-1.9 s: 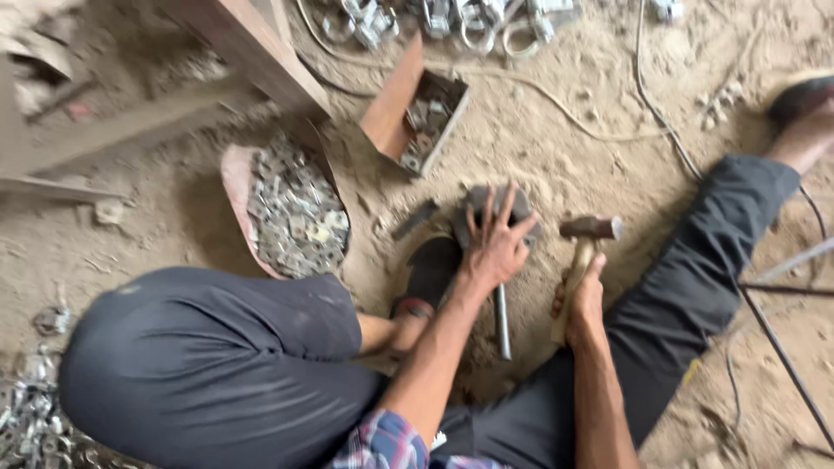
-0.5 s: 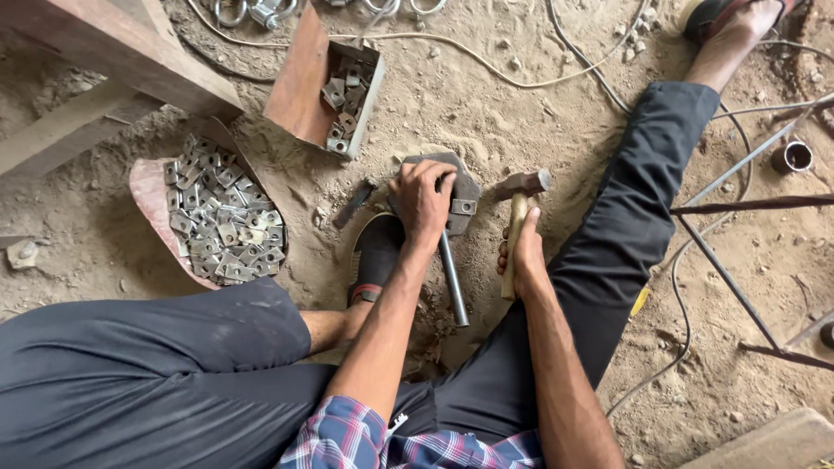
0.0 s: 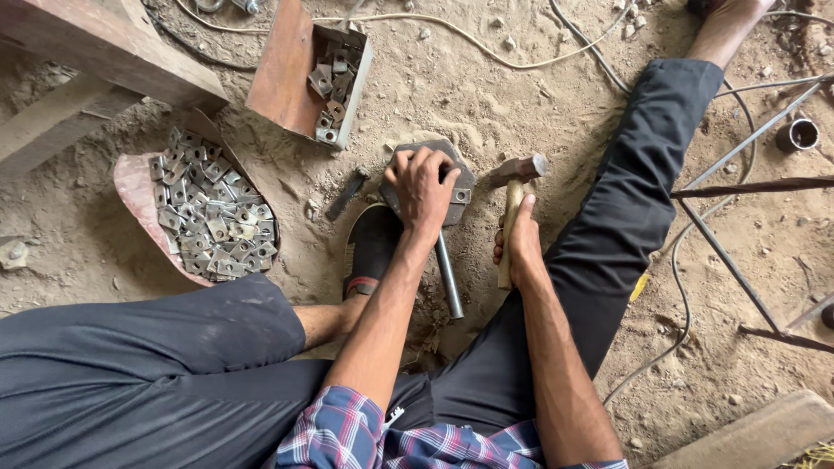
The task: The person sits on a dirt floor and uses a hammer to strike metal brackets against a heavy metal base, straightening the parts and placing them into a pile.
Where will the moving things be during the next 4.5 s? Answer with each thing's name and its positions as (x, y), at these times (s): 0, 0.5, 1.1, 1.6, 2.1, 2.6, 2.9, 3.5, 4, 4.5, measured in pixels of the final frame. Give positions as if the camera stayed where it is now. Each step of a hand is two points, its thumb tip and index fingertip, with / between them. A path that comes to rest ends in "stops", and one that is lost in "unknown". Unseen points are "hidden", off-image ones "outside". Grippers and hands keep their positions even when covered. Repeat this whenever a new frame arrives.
left hand: (461, 172)/(447, 166) (449, 163)/(446, 163) (451, 171)/(441, 162) (460, 171)/(393, 134) (459, 170)/(402, 134) stops
right hand: (536, 198)/(502, 225) (536, 200)/(502, 229) (527, 203)/(500, 244) (537, 208)/(506, 234) stops

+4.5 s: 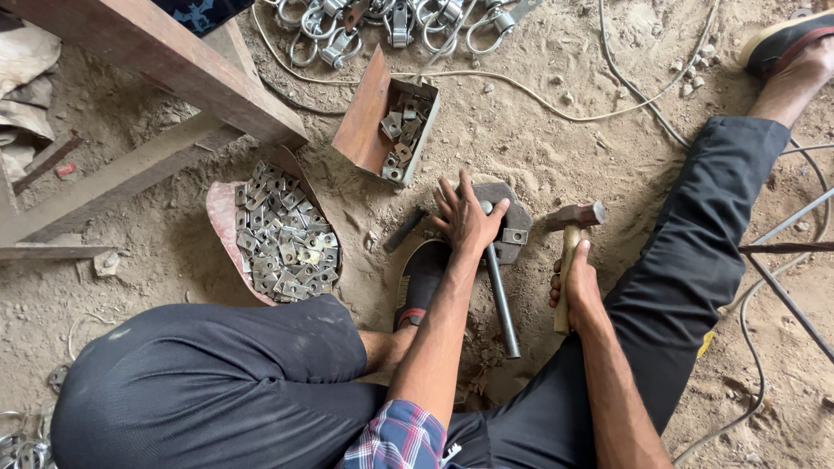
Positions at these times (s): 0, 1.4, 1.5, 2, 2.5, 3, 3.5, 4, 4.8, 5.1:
wooden-handled hammer: (571, 246) (571, 247) (571, 247) (571, 246) (566, 243) (553, 208) (525, 214) (548, 195) (541, 250) (545, 256)
left hand: (507, 204)/(460, 171) (507, 203)/(459, 170) (506, 203)/(460, 170) (503, 201)/(459, 171) (487, 185)/(464, 171) (462, 176)/(464, 178) (453, 181)/(453, 178) (452, 178)/(457, 174) (491, 188)/(470, 173) (502, 204)/(476, 177)
right hand: (588, 243)/(556, 270) (588, 246)/(556, 270) (587, 246)/(555, 270) (587, 246)/(556, 270) (588, 241)/(555, 271) (557, 224)/(552, 254) (521, 230)/(540, 257) (563, 216)/(558, 251) (549, 249)/(535, 281) (553, 252)/(541, 286)

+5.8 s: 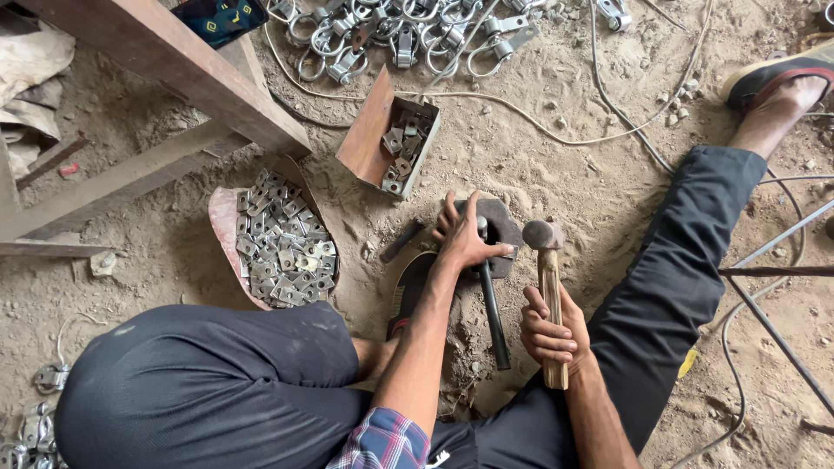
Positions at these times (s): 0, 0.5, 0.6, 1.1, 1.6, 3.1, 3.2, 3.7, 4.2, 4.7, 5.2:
wooden-handled hammer: (549, 281) (563, 272) (563, 271) (553, 256) (530, 255) (570, 258) stops
small metal bracket with hole: (512, 250) (514, 248) (512, 241) (508, 233) hidden hidden hidden (514, 229) stops
left hand: (509, 254)/(472, 189) (510, 251)/(477, 191) (509, 245)/(475, 191) (475, 198)/(467, 187) (474, 200)/(467, 189) (522, 236)/(513, 231) (519, 236)/(513, 228) (519, 237)/(514, 221) (482, 211)/(468, 194) stops
right hand: (551, 275)/(548, 311) (570, 268)/(557, 299) (570, 268)/(556, 298) (553, 267)/(542, 283) (524, 270)/(540, 278) (571, 259)/(549, 276) stops

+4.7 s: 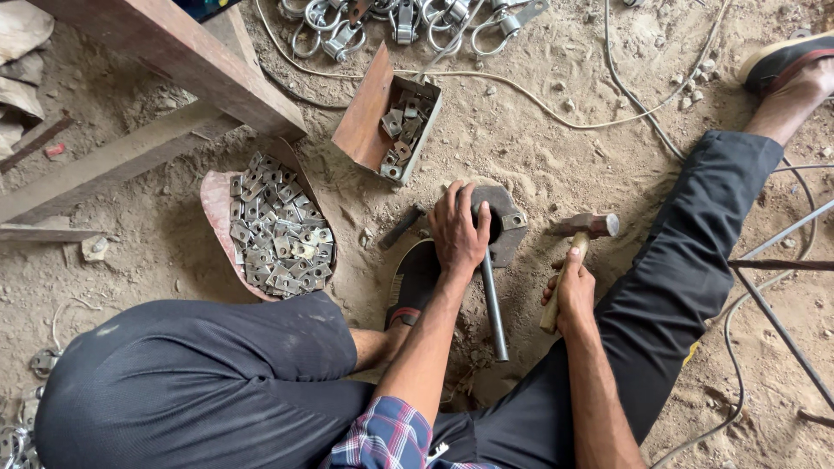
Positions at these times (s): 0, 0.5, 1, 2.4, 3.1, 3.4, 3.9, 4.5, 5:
wooden-handled hammer: (577, 249) (575, 250) (572, 247) (574, 244) (542, 234) (521, 236) (542, 240) (557, 238) (553, 238)
left hand: (484, 203)/(470, 185) (483, 203)/(470, 184) (483, 203)/(471, 184) (481, 206)/(472, 185) (467, 205)/(463, 181) (466, 202)/(460, 177) (506, 220)/(468, 182) (507, 222)/(474, 179) (499, 199)/(477, 176)
right hand: (576, 252)/(554, 267) (573, 251)/(553, 267) (563, 251)/(557, 268) (562, 256)/(586, 242) (527, 261)/(544, 235) (514, 264)/(523, 234) (530, 262)/(552, 233) (542, 260)/(569, 233) (538, 258)/(562, 231)

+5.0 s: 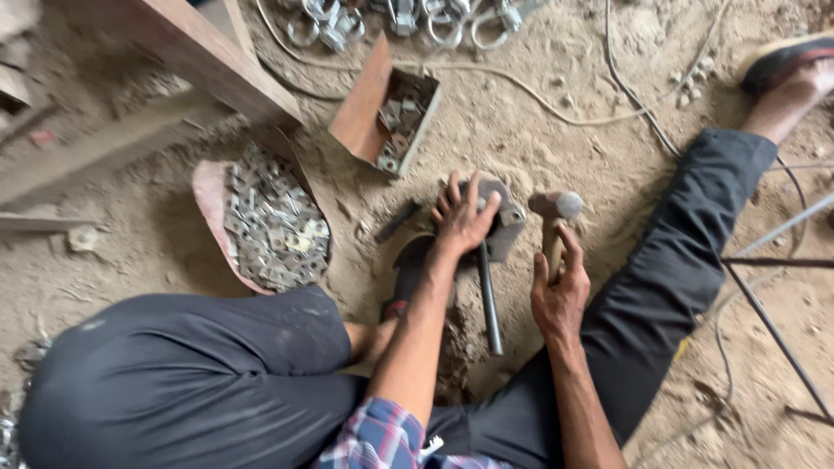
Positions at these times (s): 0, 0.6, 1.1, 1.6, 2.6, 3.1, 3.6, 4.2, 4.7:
wooden-handled hammer: (553, 233) (519, 232) (550, 223) (552, 229) (552, 232) (556, 227) (558, 230) (558, 230) (558, 220)
small metal bracket with hole: (512, 214) (512, 214) (512, 214) (487, 173) hidden hidden hidden hidden hidden
small metal bracket with hole: hidden hidden hidden hidden hidden (280, 165) (390, 182) (505, 199) (500, 205)
left hand: (496, 193)/(474, 170) (477, 187)/(467, 165) (509, 200)/(496, 170) (498, 169)/(498, 170) (304, 193)/(273, 175) (283, 176)/(280, 168) (469, 153)/(473, 148) (490, 203)/(499, 200) (467, 192)/(467, 166)
right hand: (537, 253)/(561, 225) (516, 258)/(527, 230) (537, 245)/(562, 219) (537, 249)/(559, 226) (539, 248)/(563, 225) (543, 244)/(567, 223) (542, 247)/(566, 225) (540, 248)/(562, 225) (542, 245)/(566, 214)

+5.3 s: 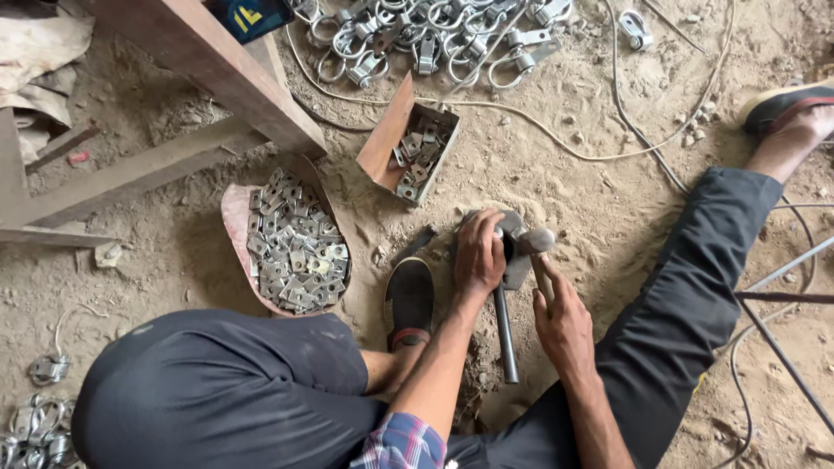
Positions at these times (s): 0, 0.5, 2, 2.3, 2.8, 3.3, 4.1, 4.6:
left hand: (494, 232)/(498, 214) (504, 237)/(508, 230) stops

